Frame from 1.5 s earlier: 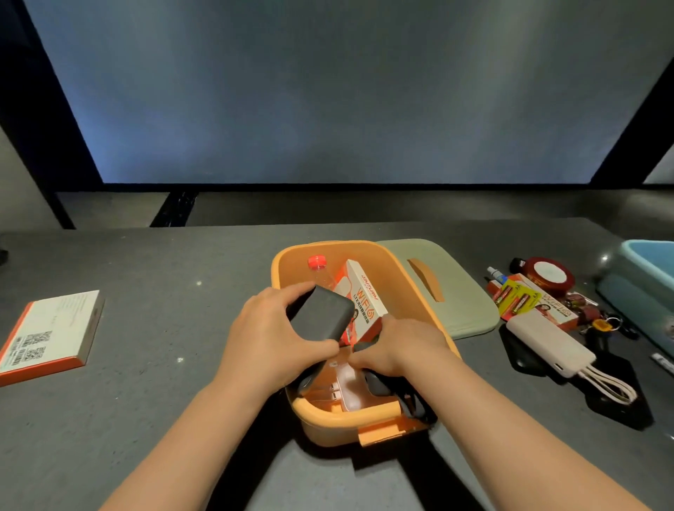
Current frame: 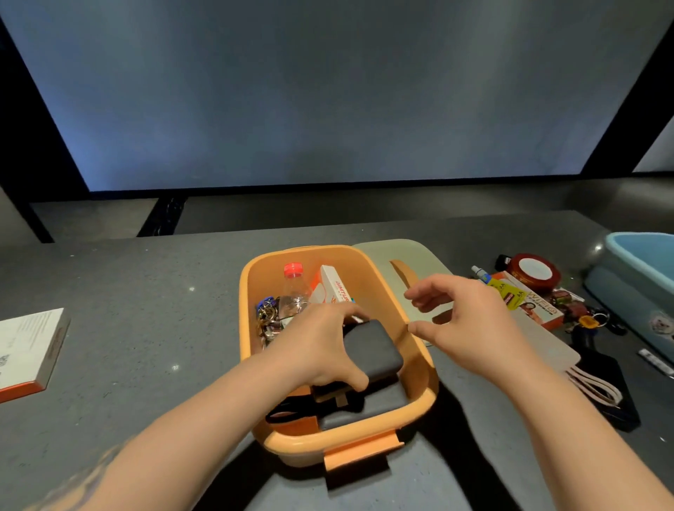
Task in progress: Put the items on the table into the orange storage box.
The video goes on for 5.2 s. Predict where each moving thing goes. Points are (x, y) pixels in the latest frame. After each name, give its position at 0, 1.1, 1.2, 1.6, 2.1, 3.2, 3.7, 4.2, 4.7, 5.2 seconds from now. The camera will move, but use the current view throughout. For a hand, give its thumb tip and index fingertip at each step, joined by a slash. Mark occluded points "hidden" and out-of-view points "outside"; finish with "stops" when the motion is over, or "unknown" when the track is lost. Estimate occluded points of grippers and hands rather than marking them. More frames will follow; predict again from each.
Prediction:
dark gray power bank with white sticker: (366, 355) hidden hidden hidden (351, 382) stops
white and orange carton with QR codes: (23, 353) (23, 353) (23, 353) (21, 348) (88, 285) (350, 290) (366, 280) (348, 288) (115, 305) (115, 305)
orange storage box: (335, 353) (335, 353) (335, 353) (335, 353) (335, 353) (335, 353) (335, 353) (335, 353) (333, 355) (224, 370)
left hand: (368, 383)/(373, 313) outside outside (54, 364)/outside (104, 330)/(43, 264) (346, 299)/(346, 300) (311, 306)/(310, 285) (309, 307)/(310, 285) (254, 344)/(269, 290) (117, 413)/(135, 362)
right hand: (409, 326)/(404, 298) (9, 435)/outside (6, 420)/(3, 379) (46, 392)/(50, 354) (135, 342)/(135, 296) (357, 294)/(372, 273) (375, 279)/(377, 256) (354, 295)/(356, 283) (399, 344)/(394, 298) (267, 326)/(244, 292)

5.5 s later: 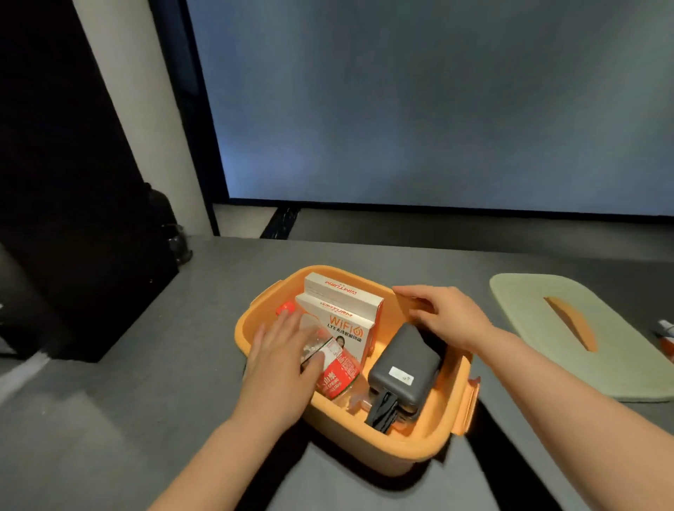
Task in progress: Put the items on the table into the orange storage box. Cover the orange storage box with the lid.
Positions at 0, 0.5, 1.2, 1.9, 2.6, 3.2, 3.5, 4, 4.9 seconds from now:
orange storage box: (353, 366) (351, 360) (349, 420) stops
pale green lid with orange handle: (577, 332) (577, 332) (577, 332) (576, 336) (538, 332) (348, 344) (346, 341) (357, 340) (357, 340)
left hand: (324, 344)/(326, 315) (296, 315)/(281, 292) (560, 417)/(543, 382) (548, 372)/(531, 336) (463, 318)/(445, 267) (307, 332)/(297, 303) (321, 329)/(305, 301) (415, 332)/(408, 302) (260, 330)/(251, 317)
right hand: (412, 309)/(394, 282) (420, 377)/(450, 326) (546, 390)/(549, 360) (570, 322)/(576, 313) (539, 313)/(515, 279) (354, 320)/(345, 300) (366, 327)/(355, 302) (439, 349)/(441, 338) (308, 352)/(310, 309)

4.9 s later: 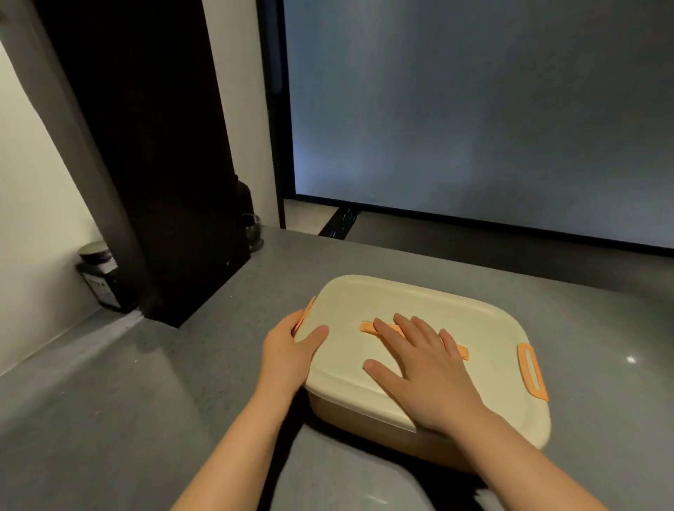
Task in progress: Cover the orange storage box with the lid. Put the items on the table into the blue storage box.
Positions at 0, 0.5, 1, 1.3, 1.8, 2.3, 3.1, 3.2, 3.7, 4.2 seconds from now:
left hand: (325, 325)/(316, 311) (330, 325)/(321, 297) (594, 426)/(583, 384) outside outside outside outside outside outside outside
right hand: (370, 357)/(375, 314) (370, 355)/(374, 316) (589, 457)/(589, 410) outside unknown

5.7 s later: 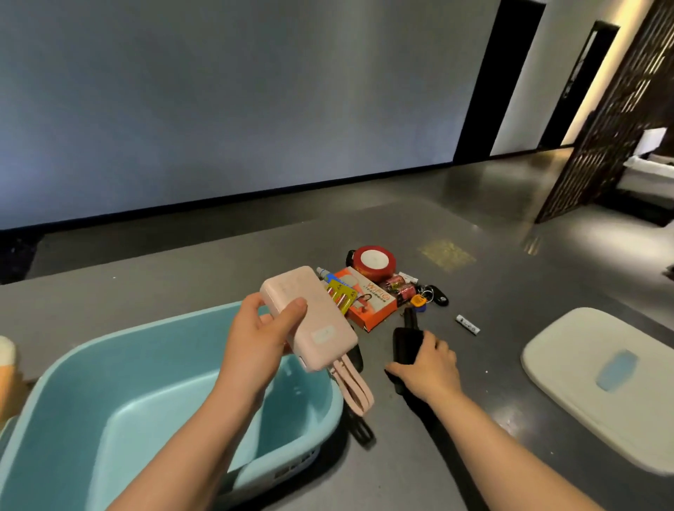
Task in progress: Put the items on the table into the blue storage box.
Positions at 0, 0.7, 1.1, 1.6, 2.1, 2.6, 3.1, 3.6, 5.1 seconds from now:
pink power bank: (309, 317) (154, 310) (83, 391) (154, 360) (180, 377) (205, 339) (268, 412) (280, 410) (274, 405)
black power bank with cable loop: (409, 353) (298, 302) (212, 416) (230, 434) (230, 434) (230, 434) (230, 434) (230, 434) hidden
small black power bank: (355, 360) hidden hidden hidden hidden hidden hidden hidden (354, 340)
left hand: (301, 303)/(288, 293) (115, 299)/(102, 289) (20, 391)/(1, 376) (115, 358)/(96, 343) (126, 356)/(132, 350) (189, 365)/(167, 350) (146, 378)/(148, 366) (154, 384)/(157, 374) (355, 308)/(328, 296)
right hand: (386, 362)/(424, 333) (282, 317)/(306, 242) (209, 440)/(218, 364) (243, 376)/(255, 352) (199, 383)/(139, 335) (145, 333)/(193, 323) (231, 430)/(261, 404) (238, 425)/(277, 365) (346, 353)/(364, 326)

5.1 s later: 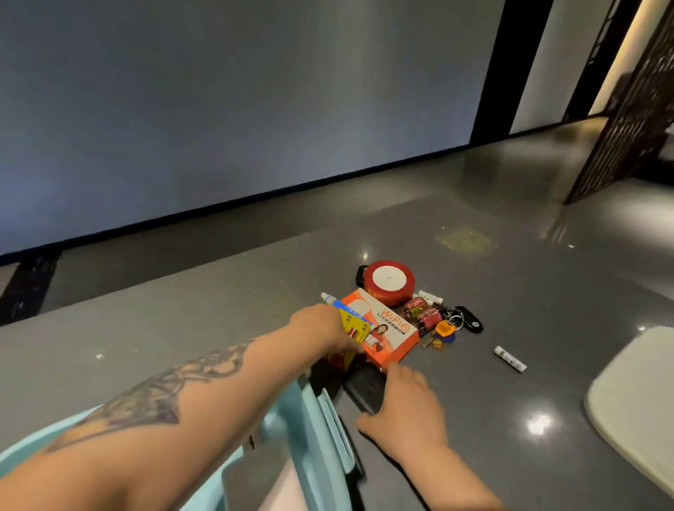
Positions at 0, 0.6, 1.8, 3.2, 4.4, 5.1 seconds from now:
small black power bank: (369, 388) (388, 391) outside hidden outside outside
yellow battery pack: (351, 335) (341, 304) outside hidden outside outside
blue glue tube: (341, 307) (341, 307) (341, 307) (352, 318) (142, 446) (128, 488)
orange and white WiFi carton: (379, 328) (379, 328) (379, 328) (372, 325) (251, 328) outside
left hand: (367, 348)/(335, 331) (360, 321)/(326, 314) outside (346, 307)/(327, 287) (89, 504)/(87, 476) (84, 492)/(98, 473)
right hand: (359, 411)/(380, 370) (379, 414)/(398, 372) (204, 479)/(190, 458) (365, 354)/(388, 311) (239, 397)/(274, 275) outside/(122, 424)

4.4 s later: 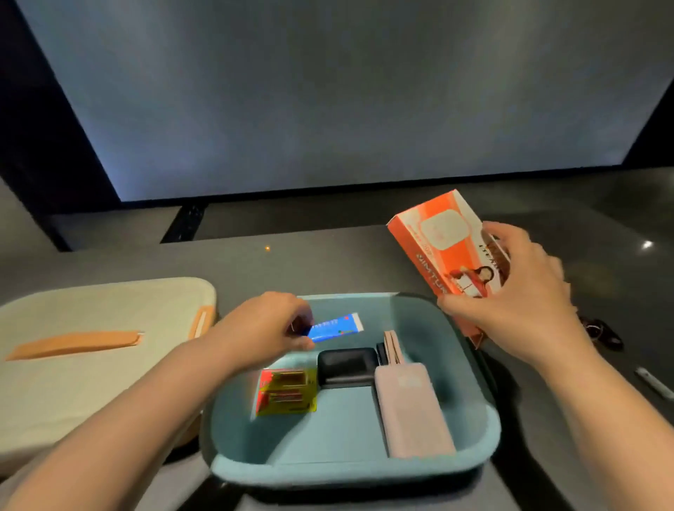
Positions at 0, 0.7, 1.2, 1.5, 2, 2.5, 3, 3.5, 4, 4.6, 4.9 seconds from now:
blue glue tube: (332, 329) (299, 363) (331, 351) stops
orange and white WiFi carton: (453, 258) (333, 344) (316, 402) (316, 411) stops
pack of large red batteries: (552, 316) (552, 316) (552, 316) (552, 316) (552, 316) (556, 325) (540, 277) (328, 329) (313, 345) stops
bunch of keys with fobs: (598, 332) (598, 332) (598, 332) (598, 332) (598, 332) (576, 338) (598, 310) (424, 322) (370, 346) (354, 337) (353, 343)
left hand: (316, 344)/(311, 329) (291, 346)/(295, 340) (302, 355)/(312, 344) (362, 322)/(375, 317) (527, 311)/(556, 305) (538, 330)/(579, 311) (555, 304)/(543, 266) (354, 371)/(335, 313) (318, 377)/(317, 329) (321, 353)/(319, 327) (328, 349)/(323, 326)
right hand: (440, 300)/(479, 225) (308, 387)/(348, 300) (311, 420)/(355, 351) (386, 352)/(403, 321) (603, 385)/(602, 364) (598, 336)/(586, 317) (605, 293)/(605, 292) (442, 281)/(442, 280) (382, 317)/(380, 319) (358, 319)/(360, 320) (363, 338)/(356, 336)

